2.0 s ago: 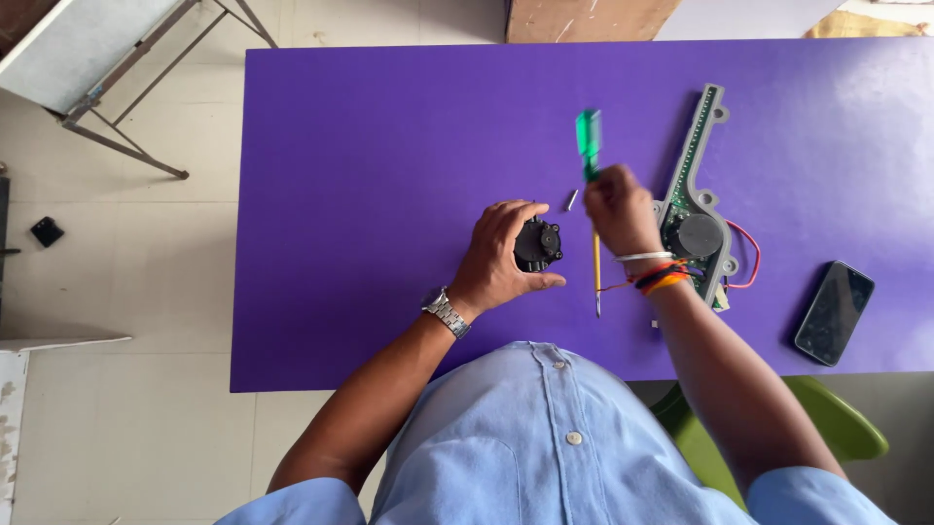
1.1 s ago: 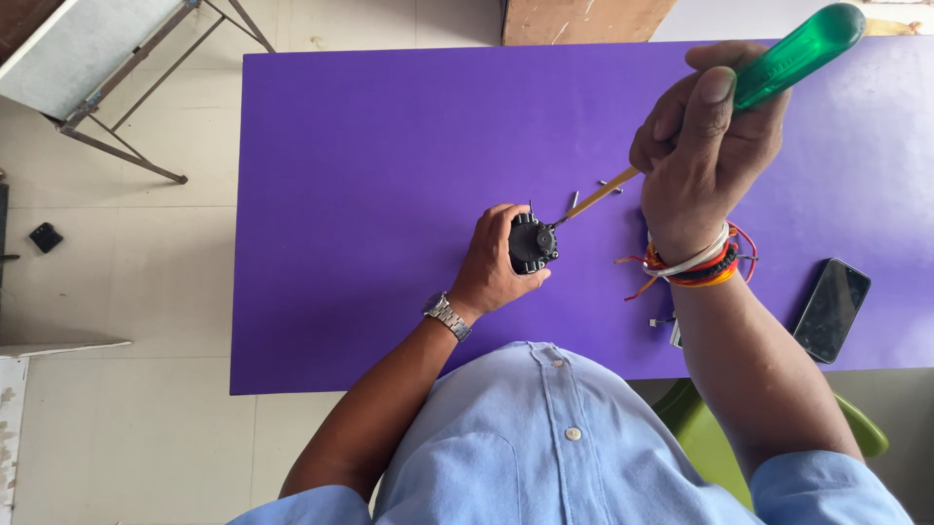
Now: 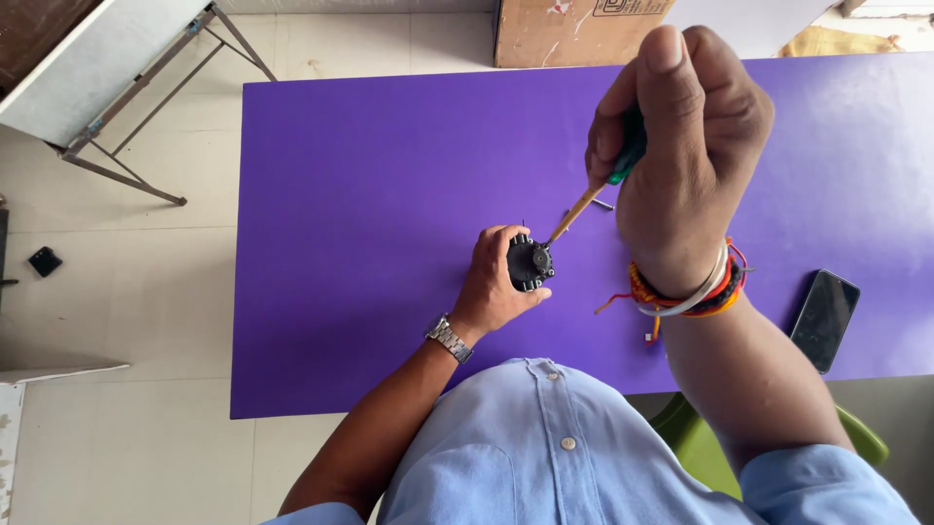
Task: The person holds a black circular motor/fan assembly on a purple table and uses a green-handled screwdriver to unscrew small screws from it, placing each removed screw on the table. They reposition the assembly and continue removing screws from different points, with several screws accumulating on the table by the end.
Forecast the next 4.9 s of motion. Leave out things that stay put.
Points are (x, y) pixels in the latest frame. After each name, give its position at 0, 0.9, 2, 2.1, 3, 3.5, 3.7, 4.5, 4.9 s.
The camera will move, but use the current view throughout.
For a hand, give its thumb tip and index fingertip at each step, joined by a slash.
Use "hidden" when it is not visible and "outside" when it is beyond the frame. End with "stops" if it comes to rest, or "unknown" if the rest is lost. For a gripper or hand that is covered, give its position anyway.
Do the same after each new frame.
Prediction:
green-handled screwdriver with yellow shaft: (601, 185) (602, 193) (674, 193) (678, 194) (673, 208) (615, 209) (620, 206) (594, 200) (609, 205)
right hand: (666, 41)/(628, 126) (635, 56)/(636, 153) (842, 78)/(758, 181) (838, 75)/(759, 182) (831, 104)/(752, 197) (705, 109)/(646, 162) (707, 108)/(662, 189) (673, 112)/(649, 191) (683, 147)/(678, 212)

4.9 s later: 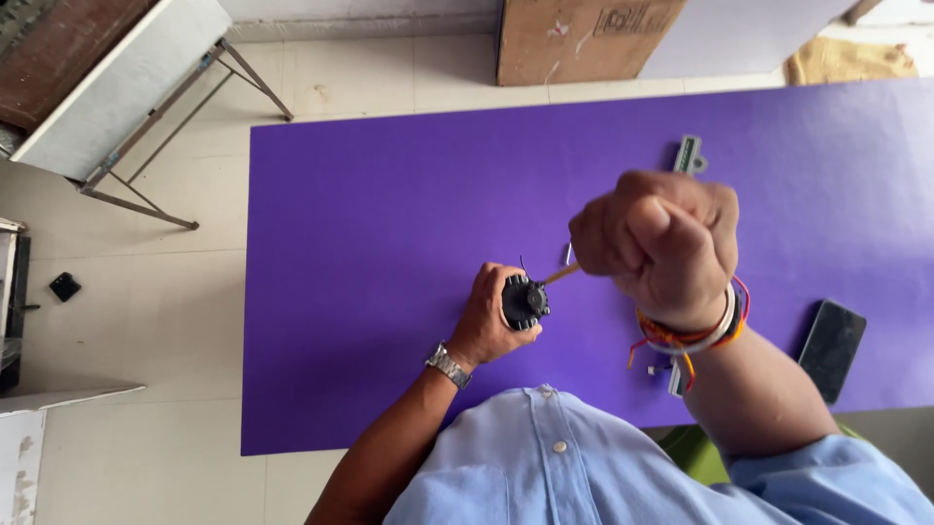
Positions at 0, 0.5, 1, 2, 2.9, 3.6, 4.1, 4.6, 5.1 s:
green-handled screwdriver with yellow shaft: (587, 262) (610, 244) (604, 243) (592, 274) (632, 258) (654, 268) (639, 267) (575, 280) (594, 260)
left hand: (537, 324)/(523, 278) (545, 321)/(518, 278) (546, 330)/(525, 279) (543, 328)/(521, 278) (533, 342)/(519, 285) (543, 316)/(504, 269) (547, 318)/(506, 267) (547, 315)/(517, 271) (545, 317)/(513, 273)
right hand: (651, 213)/(653, 268) (737, 144)/(650, 195) (686, 111)/(624, 190) (674, 195)/(650, 265) (800, 171)/(706, 221) (885, 239)/(750, 231) (830, 225)/(725, 225) (656, 213)/(617, 221) (748, 218)/(669, 214)

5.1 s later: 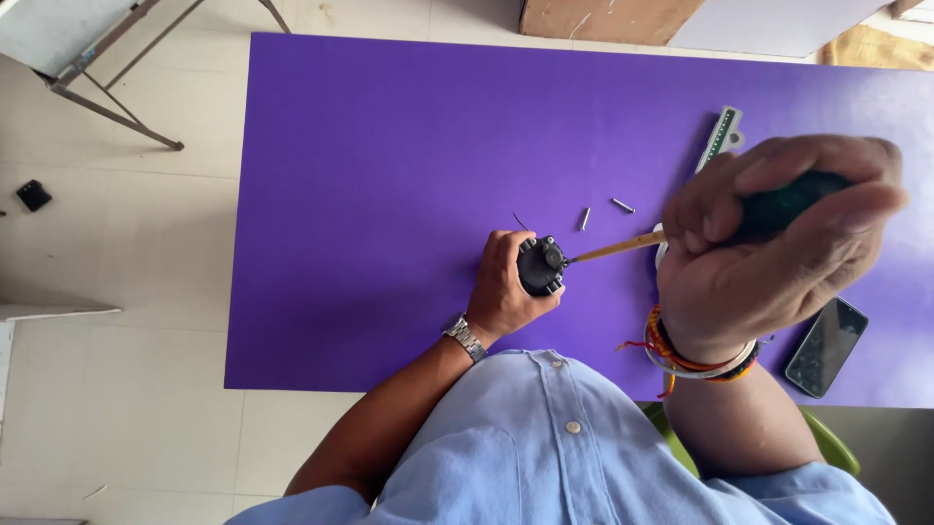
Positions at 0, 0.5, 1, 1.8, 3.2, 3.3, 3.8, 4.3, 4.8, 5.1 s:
green-handled screwdriver with yellow shaft: (667, 235) (685, 231) (676, 234) (664, 218) (680, 217) (674, 219) (673, 228) (693, 213) (688, 255) (681, 220)
right hand: (891, 209)/(765, 192) (876, 175)/(768, 205) (869, 193)/(744, 227) (833, 193)/(742, 187) (880, 186)/(778, 222) (912, 228)/(771, 226) (916, 244)/(786, 249) outside/(777, 230) (916, 289)/(806, 311) (877, 238)/(776, 282)

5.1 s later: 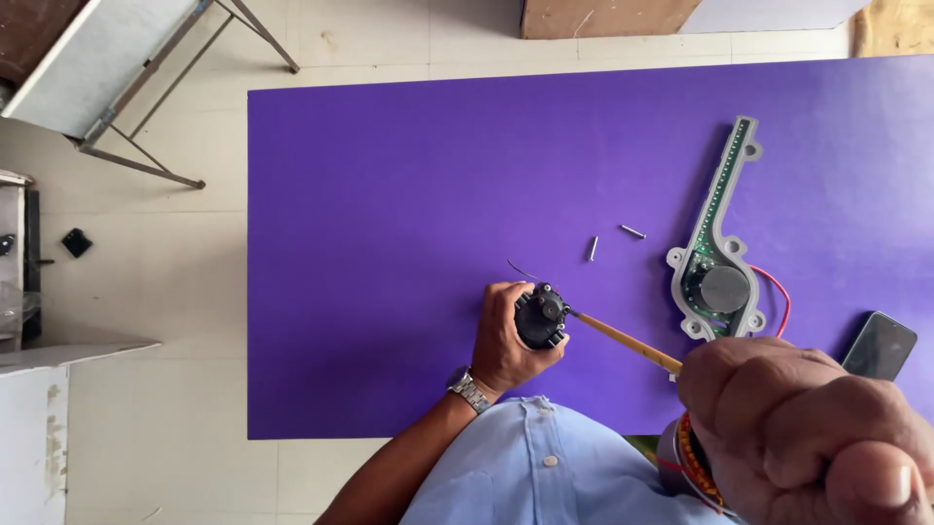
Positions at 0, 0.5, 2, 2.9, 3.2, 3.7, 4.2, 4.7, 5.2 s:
green-handled screwdriver with yellow shaft: (680, 369) (672, 356) (774, 339) (848, 473) (821, 470) (668, 470) (628, 470) (613, 456) (629, 463)
black cylindrical motor assembly: (540, 316) (540, 315) (531, 314) (531, 322) (534, 338) (564, 352) stops
left hand: (565, 337)/(531, 285) (564, 337)/(533, 284) (551, 331)/(526, 279) (558, 335)/(516, 277) (569, 354)/(510, 277) (632, 469)/(631, 426) (652, 492)/(647, 467) (646, 476)/(633, 452) (654, 480)/(654, 454)
right hand: (907, 463)/(788, 459) (749, 488)/(772, 471) outside/(913, 420) outside outside (849, 487)/(788, 489) (807, 430)/(762, 470) (793, 417)/(759, 462) (802, 429)/(759, 468)

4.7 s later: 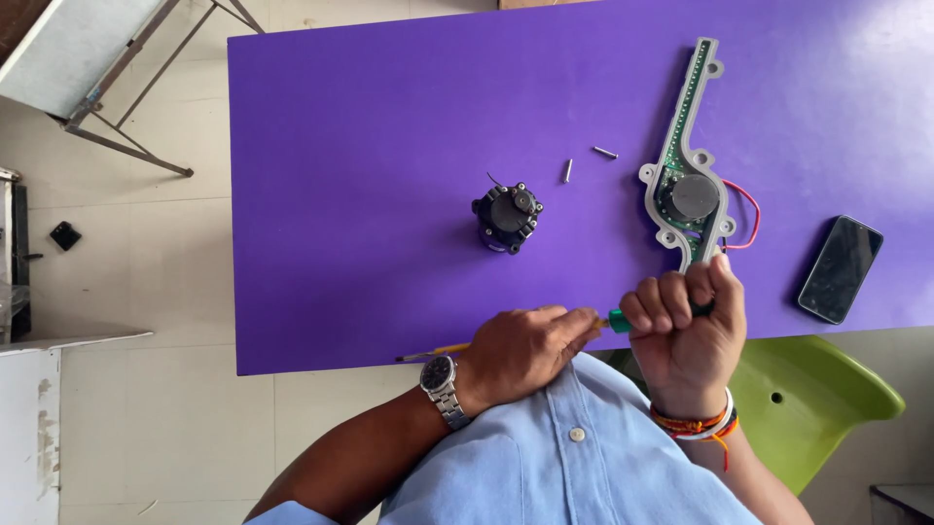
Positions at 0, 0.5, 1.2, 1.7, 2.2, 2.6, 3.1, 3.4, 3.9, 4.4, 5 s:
green-handled screwdriver with yellow shaft: (569, 330) (581, 325) (595, 271) (669, 237) (657, 272) (633, 338) (632, 342) (640, 366) (673, 355) (643, 339) (661, 299)
black cylindrical motor assembly: (506, 217) (506, 217) (506, 217) (502, 228) (493, 200) (488, 212) (490, 218) (492, 212) (497, 204) (508, 200) (496, 210)
left hand: (600, 338)/(589, 325) (604, 334)/(607, 319) (573, 302)/(575, 257) (531, 252)/(503, 216) (501, 201)/(509, 188) (488, 186)/(509, 194) (494, 194)/(508, 204) (501, 205)/(508, 211) (499, 181)/(515, 196) (510, 165)/(525, 186) (458, 184)/(512, 195)
right hand: (732, 258)/(705, 307) (733, 252)/(700, 302) (640, 344)/(639, 313) (685, 318)/(675, 301) (678, 342)/(670, 323) (676, 408)/(677, 364) (671, 410)/(670, 371) (676, 420)/(679, 391) (713, 434)/(713, 398) (680, 415)/(681, 367) (742, 383)/(746, 340)

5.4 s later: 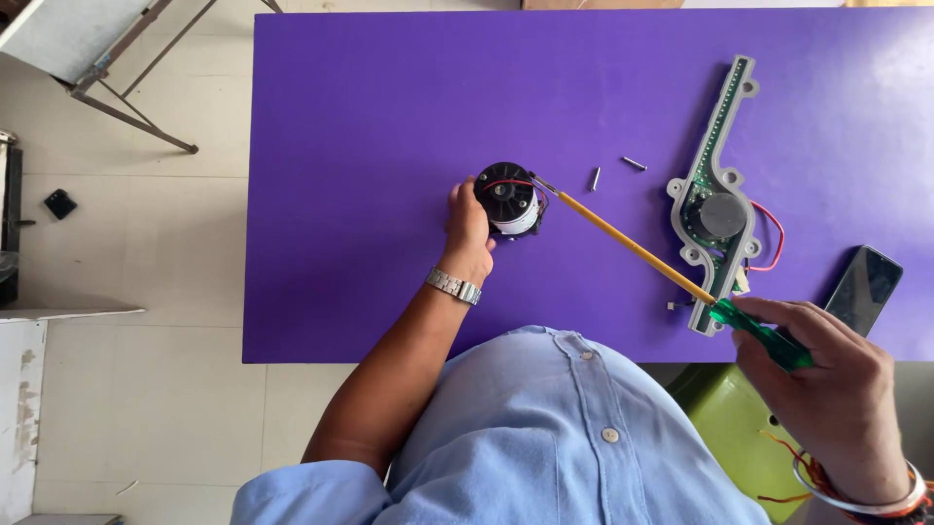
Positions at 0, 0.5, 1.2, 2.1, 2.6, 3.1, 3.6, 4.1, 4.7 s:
green-handled screwdriver with yellow shaft: (671, 274) (777, 288) (719, 157) (698, 159) (645, 108) (677, 151) (685, 178) (681, 126) (682, 108)
black cylindrical motor assembly: (509, 200) (529, 204) (566, 241) (568, 240) (554, 231) (563, 237) (563, 242) (569, 248) (558, 239)
left hand: (468, 177)/(474, 185) (555, 227)/(529, 172) (577, 266)/(571, 204) (576, 267)/(571, 204) (575, 258)/(546, 191) (580, 264)/(560, 202) (580, 264)/(561, 206) (580, 270)/(570, 212) (576, 266)/(555, 207)
right hand: (739, 337)/(741, 302) (867, 300)/(867, 306) outside/(824, 109) (933, 105)/(800, 114) (724, 36)/outside (775, 71)/(773, 79) (899, 103)/(806, 162) (834, 46)/(755, 54) (872, 14)/outside

